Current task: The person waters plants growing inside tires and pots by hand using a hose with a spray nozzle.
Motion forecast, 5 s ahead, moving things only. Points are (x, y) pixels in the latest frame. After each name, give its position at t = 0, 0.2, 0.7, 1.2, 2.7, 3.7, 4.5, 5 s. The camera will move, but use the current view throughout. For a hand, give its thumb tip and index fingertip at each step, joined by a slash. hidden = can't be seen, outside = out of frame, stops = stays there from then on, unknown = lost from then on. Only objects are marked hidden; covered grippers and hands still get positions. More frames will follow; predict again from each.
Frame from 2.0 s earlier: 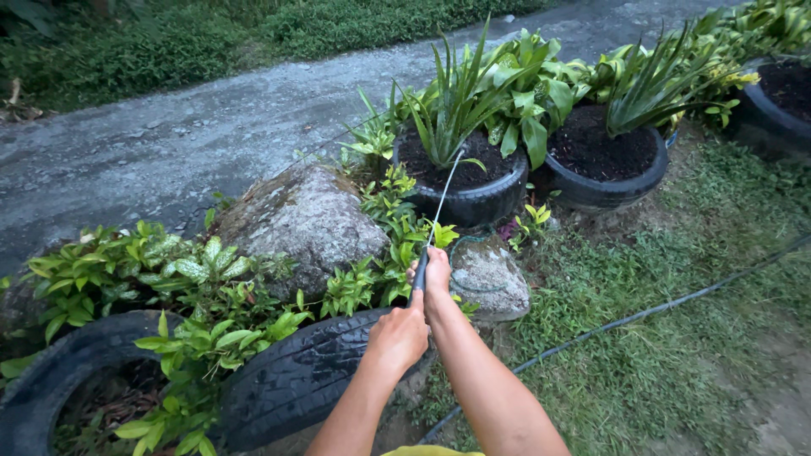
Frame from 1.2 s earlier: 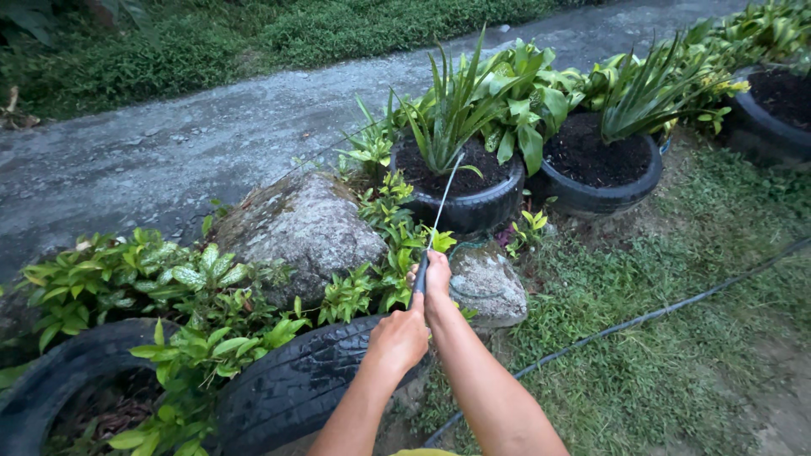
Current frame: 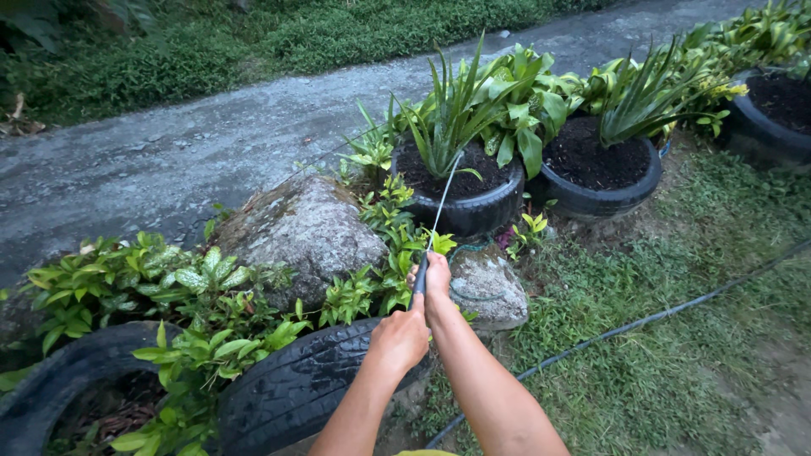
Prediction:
black garden hose: (421, 276) (421, 277) (417, 278) (421, 281) (544, 340) (679, 241) (674, 203) (694, 187)
right hand: (430, 253)/(428, 255) (430, 252)/(428, 255) (426, 255)/(423, 257) (429, 256)/(426, 257) (548, 292)/(543, 291) (668, 207)/(662, 211) (640, 177)/(634, 179) (664, 165)/(657, 169)

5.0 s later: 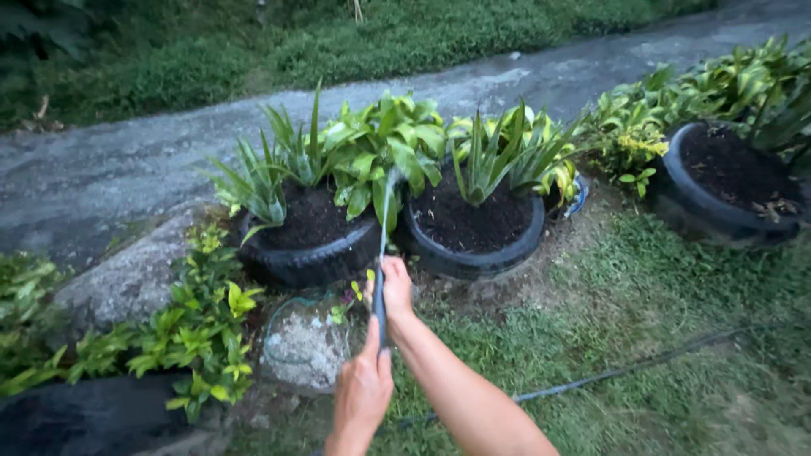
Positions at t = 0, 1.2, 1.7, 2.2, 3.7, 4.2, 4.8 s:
black garden hose: (379, 301) (363, 329) (360, 334) (348, 337) (432, 363) (440, 363) (441, 358)
left hand: (385, 352)/(371, 317) (374, 387)/(355, 350) (373, 387)/(352, 349) (365, 387)/(340, 352) (430, 414)/(422, 373) (439, 413)/(429, 371) (441, 410)/(430, 369)
right hand: (383, 265)/(378, 268) (368, 289)/(364, 293) (363, 289)/(360, 293) (349, 291)/(344, 295) (446, 327)/(441, 330) (455, 326)/(451, 328) (454, 322)/(451, 325)

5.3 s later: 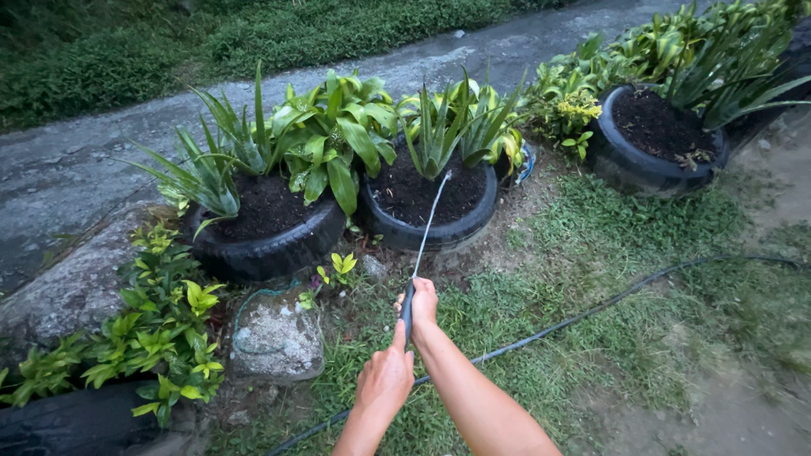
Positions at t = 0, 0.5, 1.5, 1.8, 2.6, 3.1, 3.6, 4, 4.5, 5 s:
black garden hose: (407, 308) (404, 308) (409, 305) (409, 306) (375, 299) (374, 297) (376, 292) (375, 291) (377, 292) (391, 282)
left hand: (410, 355)/(394, 319) (409, 354)/(393, 319) (412, 352)/(397, 315) (413, 353)/(397, 316) (384, 347)/(364, 313) (383, 344)/(363, 313) (384, 338)/(365, 306) (381, 338)/(363, 306) (384, 337)/(365, 305) (393, 334)/(376, 299)
right hand: (416, 278)/(413, 281) (414, 277)/(412, 279) (420, 273)/(417, 277) (419, 274)/(416, 277) (382, 267)/(377, 269) (381, 265)/(378, 268) (383, 259)/(379, 261) (382, 258)/(379, 261) (384, 258)/(381, 261) (401, 248)/(399, 251)

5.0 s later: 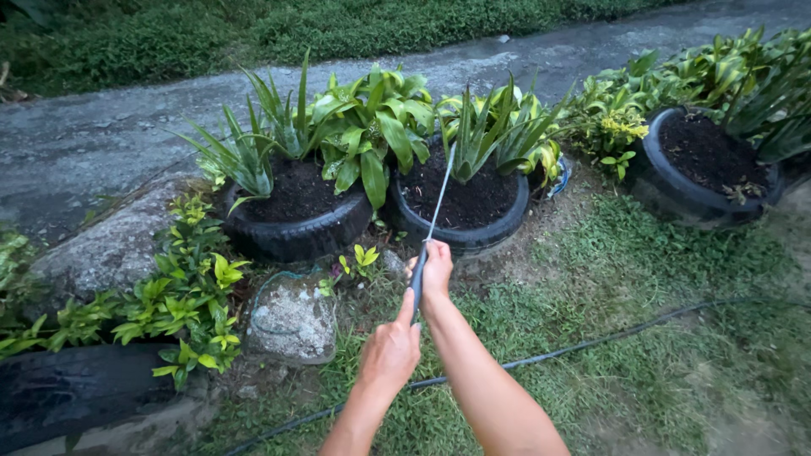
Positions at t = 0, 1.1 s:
black garden hose: (417, 277) (440, 295)
left hand: (415, 329)/(402, 292) (435, 341)/(425, 303)
right hand: (430, 244)/(427, 248) (457, 259)/(454, 261)

